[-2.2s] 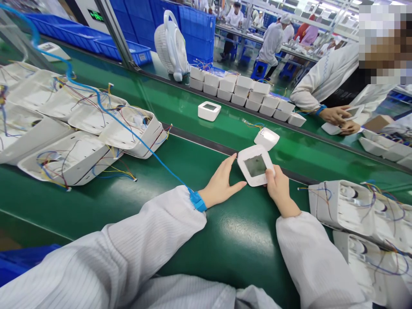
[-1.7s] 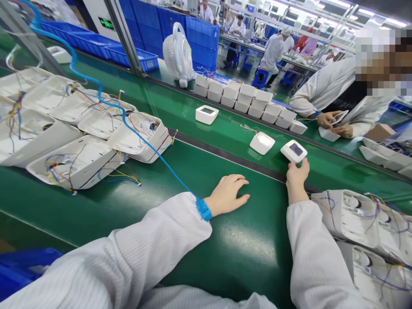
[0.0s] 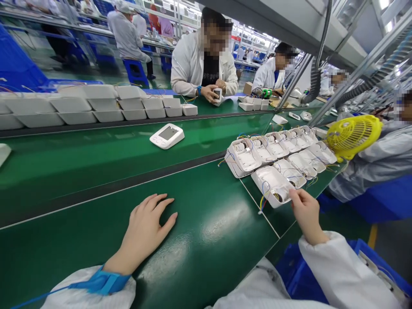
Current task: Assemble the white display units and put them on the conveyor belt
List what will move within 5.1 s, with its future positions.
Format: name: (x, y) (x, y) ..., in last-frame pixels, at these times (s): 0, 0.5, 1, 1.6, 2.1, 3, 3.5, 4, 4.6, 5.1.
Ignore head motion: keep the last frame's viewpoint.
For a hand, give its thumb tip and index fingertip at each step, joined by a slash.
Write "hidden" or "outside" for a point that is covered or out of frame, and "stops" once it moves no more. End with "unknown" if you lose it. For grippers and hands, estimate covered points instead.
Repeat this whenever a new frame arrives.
left hand: (174, 213)/(172, 201) (173, 213)/(172, 201) (174, 213)/(173, 201) (174, 214)/(172, 202) (164, 206)/(166, 199) (161, 208)/(159, 194) stops
right hand: (289, 190)/(291, 203) (284, 189)/(284, 188) (282, 197)/(286, 191) (294, 199)/(294, 199) (164, 237)/(171, 232) (148, 214)/(158, 217) stops

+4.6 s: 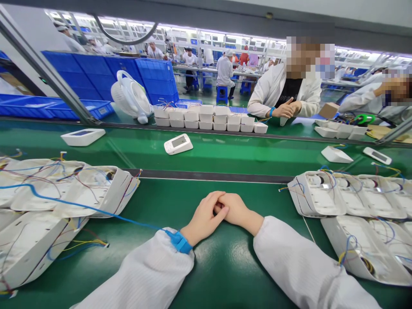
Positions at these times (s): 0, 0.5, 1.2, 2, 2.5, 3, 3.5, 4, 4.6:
left hand: (227, 207)/(227, 195) (226, 207)/(227, 194) (226, 207)/(227, 195) (227, 208)/(226, 193) (226, 208)/(226, 193) (226, 209)/(224, 186) (226, 211)/(225, 186) (225, 209)/(221, 183) (225, 210)/(227, 187)
right hand: (215, 207)/(218, 213) (215, 207)/(218, 212) (215, 207)/(218, 213) (220, 206)/(219, 211) (216, 205)/(217, 210) (216, 202)/(215, 185) (215, 203)/(215, 178) (216, 203)/(214, 179) (215, 205)/(208, 189)

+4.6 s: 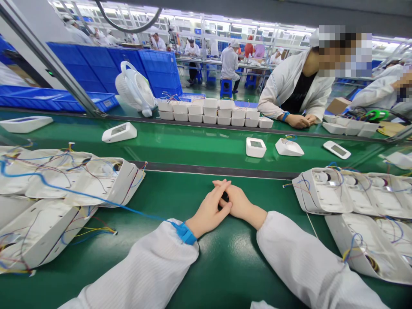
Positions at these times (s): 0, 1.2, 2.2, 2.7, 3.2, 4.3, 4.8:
white base shell with wires: (290, 148) (290, 148) (290, 148) (290, 148) (290, 148) (290, 148) (228, 144)
right hand: (218, 198)/(212, 183) (218, 198)/(213, 183) (218, 198)/(213, 183) (218, 198)/(213, 183) (218, 198)/(213, 184) (226, 178)/(226, 163) (223, 155)/(224, 148)

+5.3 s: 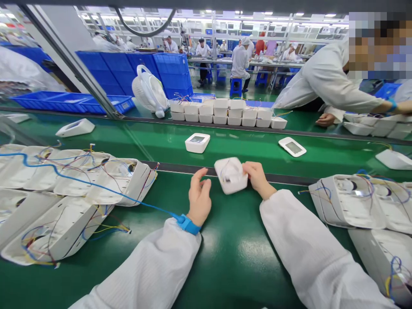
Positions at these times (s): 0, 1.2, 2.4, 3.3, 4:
white base shell with wires: (230, 174) (248, 247) stops
white front panel with screen: (292, 147) (280, 147) (218, 222) stops
left hand: (207, 180)/(206, 170) (243, 238)/(248, 231) (216, 200)/(246, 198) (235, 219)/(245, 201) (231, 219)/(242, 201)
right hand: (241, 163)/(243, 175) (268, 157)/(272, 151) (280, 281)/(261, 250) (243, 238)/(245, 241) (246, 201)/(249, 204)

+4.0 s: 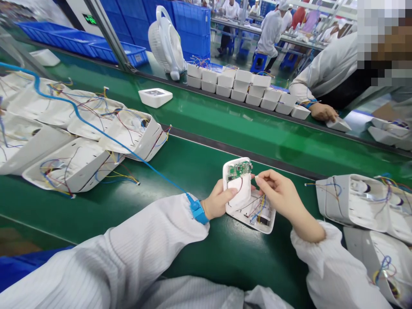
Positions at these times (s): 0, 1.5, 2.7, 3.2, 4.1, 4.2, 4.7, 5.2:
white front panel with screen: (238, 183) (245, 187) (257, 181) (240, 176) (244, 177) (243, 177) (245, 177) (246, 179)
left hand: (240, 191)/(250, 179) (247, 198)/(254, 191) (257, 213)/(253, 171) (247, 203)/(243, 160) (247, 206)/(248, 165) (248, 205)/(248, 164) (247, 205)/(250, 165) (248, 206)/(254, 168)
right hand: (256, 179)/(256, 182) (252, 183)/(257, 184) (246, 196)/(243, 199) (257, 190)/(257, 193) (247, 186)/(246, 188) (246, 186)/(246, 188) (248, 185)/(246, 188) (247, 186)/(246, 192)

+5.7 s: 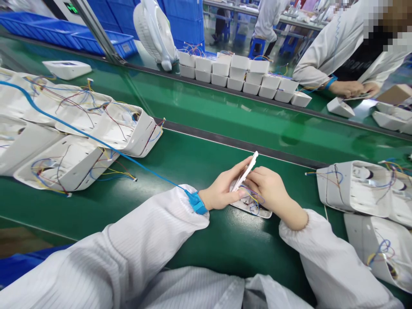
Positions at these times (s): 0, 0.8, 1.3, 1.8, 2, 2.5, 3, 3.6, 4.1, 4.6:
white base shell with wires: (251, 199) (251, 199) (251, 199) (251, 199) (254, 200) (255, 201) (251, 185) (248, 172) stops
white front panel with screen: (245, 171) (244, 170) (245, 171) (252, 181) (254, 195) (255, 197) (252, 182) (250, 186) stops
left hand: (248, 197)/(254, 160) (247, 196)/(251, 160) (248, 196)/(251, 159) (250, 204)/(259, 168) (247, 212)/(266, 185) (248, 224)/(264, 181) (252, 199)/(254, 168) (247, 177)/(248, 167) stops
right hand: (245, 178)/(246, 183) (250, 204)/(244, 188) (254, 186)/(248, 189) (253, 184)/(249, 181) (255, 187)/(251, 188) (254, 165)/(252, 166) (256, 163)/(260, 152) (264, 171)/(260, 156) (255, 171)/(256, 162) (257, 171)/(257, 159)

